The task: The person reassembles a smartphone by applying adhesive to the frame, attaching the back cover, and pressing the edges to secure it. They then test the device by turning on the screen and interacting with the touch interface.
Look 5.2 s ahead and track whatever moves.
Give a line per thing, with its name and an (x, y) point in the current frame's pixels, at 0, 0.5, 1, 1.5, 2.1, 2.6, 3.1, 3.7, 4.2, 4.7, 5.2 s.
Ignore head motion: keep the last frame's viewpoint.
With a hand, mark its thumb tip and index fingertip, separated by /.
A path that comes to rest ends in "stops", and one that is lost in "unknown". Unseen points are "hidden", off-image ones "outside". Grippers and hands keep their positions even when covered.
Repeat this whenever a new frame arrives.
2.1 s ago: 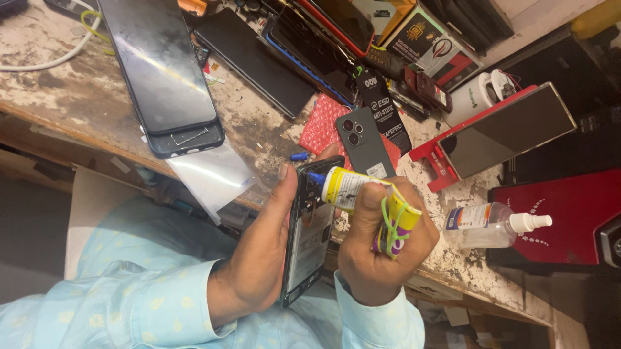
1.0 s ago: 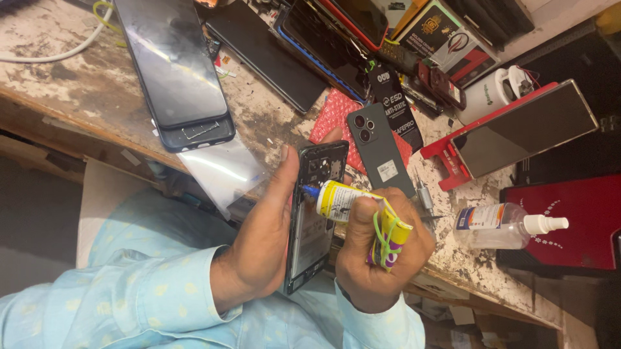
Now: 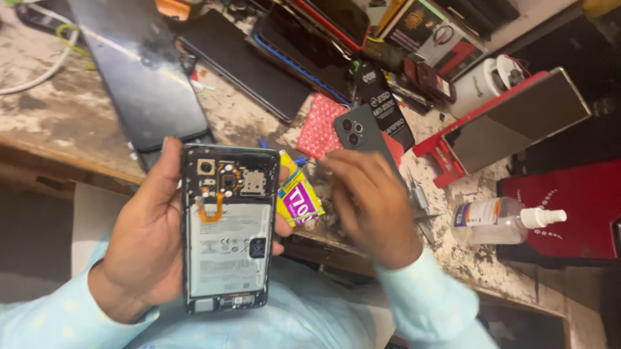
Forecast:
opened smartphone with exposed battery: (229, 229) (235, 238) (242, 246) (243, 247) (245, 249) (243, 252) (242, 253) (233, 242) (216, 211) (260, 209) (271, 209)
small blue glue cap: (300, 162) (319, 119) (300, 135) (295, 144) (297, 151) (296, 148) (295, 151) (270, 144) (288, 125) stops
dark phone back cover: (367, 142) (367, 142) (367, 142) (367, 142) (367, 142) (367, 142) (367, 142) (367, 142) (366, 146) (355, 170) (361, 159)
left hand: (166, 142)/(269, 165) (195, 151)/(286, 200) (218, 160)/(296, 203) (223, 166)/(298, 208) (230, 167)/(300, 213) (231, 168)/(300, 211) (228, 167)/(297, 214) (205, 162)/(281, 196) (137, 133)/(247, 135) (190, 111)/(301, 148) (224, 118)/(308, 144)
right hand: (338, 184)/(325, 157) (316, 130)/(323, 115) (317, 145)/(295, 121) (313, 153)/(292, 132) (313, 162)/(292, 139) (313, 156)/(294, 134) (315, 159)/(294, 138) (292, 184)/(270, 129) (325, 145)/(348, 107) (355, 174)/(376, 133) (345, 184)/(366, 141)

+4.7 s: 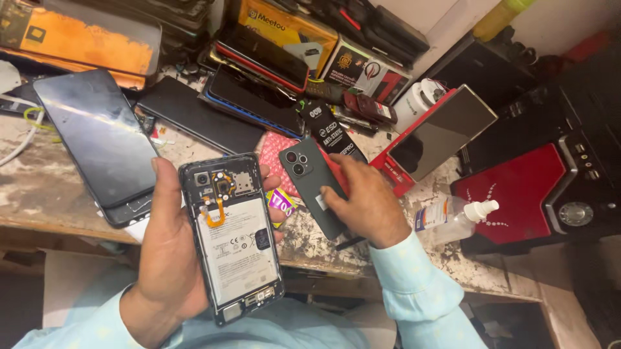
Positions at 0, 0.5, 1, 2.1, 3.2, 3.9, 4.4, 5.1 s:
opened smartphone with exposed battery: (233, 238) (244, 236) (275, 243) (272, 267) (273, 284) stops
dark phone back cover: (316, 188) (316, 176) (362, 198) (343, 222) (349, 254) (345, 253) (344, 255) (341, 259)
left hand: (157, 163)/(262, 178) (189, 164)/(269, 173) (270, 196)/(323, 193) (294, 249)/(310, 241) (311, 282)/(326, 262) (315, 294)/(319, 280) (305, 291)/(322, 277) (315, 291)/(326, 273)
right hand: (323, 191)/(335, 152) (314, 202)/(326, 160) (404, 205)/(354, 170) (369, 175)/(362, 155) (397, 170)/(400, 167) (369, 211)/(364, 194) (430, 152)/(432, 156) (352, 212)/(352, 197)

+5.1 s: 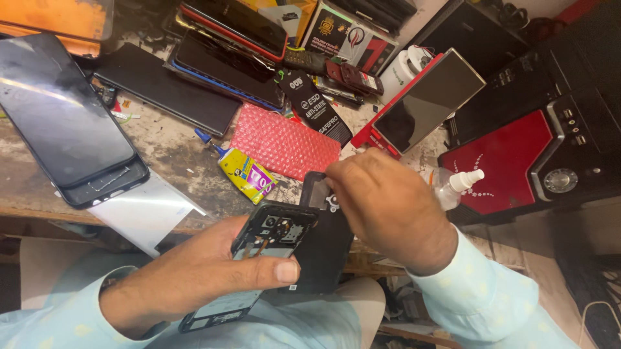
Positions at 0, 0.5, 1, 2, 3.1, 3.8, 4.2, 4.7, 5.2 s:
opened smartphone with exposed battery: (249, 268) (249, 269) (242, 263) (246, 266) (229, 263) (228, 256) (214, 251) (217, 255) (215, 248)
dark phone back cover: (321, 236) (326, 238) (315, 226) (326, 233) (313, 229) (333, 210) (310, 195) (311, 200) (301, 183)
left hand: (293, 270)/(308, 250) (289, 276)/(313, 245) (281, 266)/(302, 248) (269, 267)/(295, 236) (247, 262)/(285, 226) (229, 250)/(262, 228) (215, 249)/(245, 225) (221, 248)/(247, 224) (205, 247)/(253, 193)
right hand: (335, 186)/(334, 170) (366, 152)/(369, 147) (338, 181)/(339, 163) (365, 134)/(381, 142) (424, 122)/(420, 126) (374, 162)/(370, 152) (371, 176)/(375, 168) (347, 190)/(347, 171) (345, 183)/(345, 173)

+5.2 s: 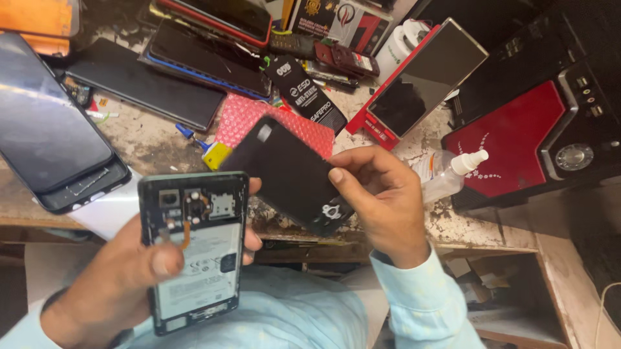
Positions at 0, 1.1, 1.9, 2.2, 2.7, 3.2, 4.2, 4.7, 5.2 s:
opened smartphone with exposed battery: (196, 252) (234, 263) (231, 266) (227, 267) (228, 273) (208, 187) (275, 138) (278, 126) (278, 126)
dark phone back cover: (289, 176) (264, 169) (269, 176) (269, 183) (275, 188) (393, 188) (363, 216) (302, 241) (304, 238)
left hand: (176, 255)/(239, 190) (256, 286)/(272, 201) (232, 293)/(274, 207) (226, 285)/(269, 211) (238, 296)/(271, 214) (214, 91)/(256, 155) (323, 144)/(320, 101) (307, 210)/(319, 206) (317, 230)/(323, 206)
right hand: (335, 173)/(335, 162) (330, 157)/(333, 155) (313, 173)/(313, 173) (313, 171)/(306, 177) (304, 175)/(307, 160) (429, 166)/(434, 160) (400, 203)/(405, 196) (350, 207)/(339, 195) (334, 211)/(339, 200)

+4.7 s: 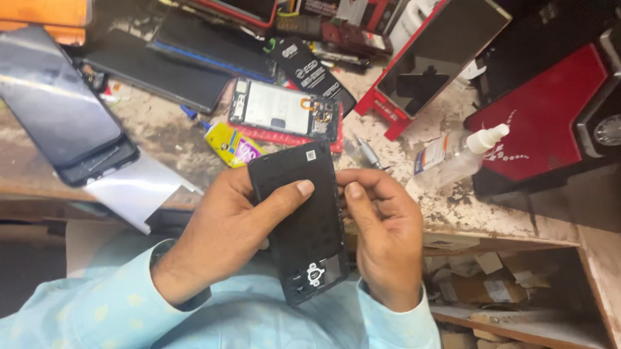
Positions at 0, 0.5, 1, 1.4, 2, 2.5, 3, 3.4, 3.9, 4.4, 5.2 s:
dark phone back cover: (300, 222) (300, 218) (303, 219) (276, 218) (286, 213) (275, 221) (280, 212) (288, 217) (287, 232) (284, 235) (259, 258)
left hand: (302, 190)/(317, 187) (311, 209)/(319, 185) (307, 200)/(318, 182) (274, 188)/(287, 186) (292, 203)/(300, 174) (274, 193)/(288, 191) (287, 202)/(294, 180) (289, 202)/(298, 184) (283, 209)/(293, 191) (282, 211)/(295, 196) (286, 225)/(280, 217)
right hand: (350, 188)/(339, 176) (331, 191)/(335, 179) (339, 182)/(341, 179) (366, 167)/(376, 192) (317, 186)/(319, 174) (377, 165)/(385, 180) (309, 188)/(313, 176) (325, 188)/(327, 181) (380, 173)/(382, 191) (323, 173)/(324, 171) (298, 203)/(289, 184)

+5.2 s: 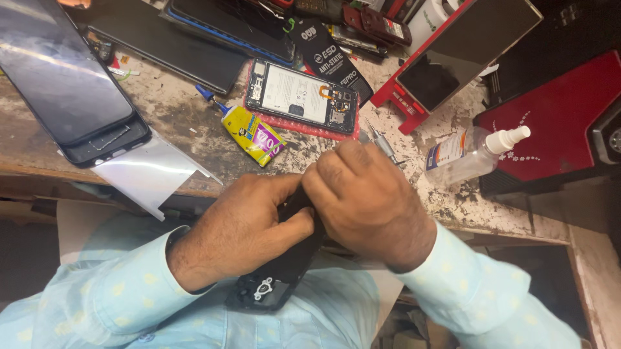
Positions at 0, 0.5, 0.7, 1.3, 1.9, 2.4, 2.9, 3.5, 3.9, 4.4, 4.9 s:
dark phone back cover: (283, 248) (299, 224) (317, 174) (304, 164) (283, 165) (284, 162) (268, 154) (260, 158) (268, 221) (259, 208) (270, 233)
left hand: (313, 216)/(305, 208) (309, 189)/(322, 183) (308, 149)/(320, 138) (305, 178)/(306, 154) (316, 200)/(320, 188) (319, 200)/(322, 189) (299, 181)/(304, 162) (310, 196)/(314, 179) (319, 216)/(327, 196) (310, 213)/(314, 197) (322, 223)/(324, 192)
right hand: (325, 195)/(320, 175) (407, 188)/(417, 193) (370, 215)/(374, 184) (347, 217)/(348, 198) (358, 205)/(357, 187) (355, 204)/(359, 192) (400, 202)/(393, 210) (329, 218)/(330, 215) (345, 204)/(350, 201) (363, 193)/(360, 200) (353, 198)/(357, 192)

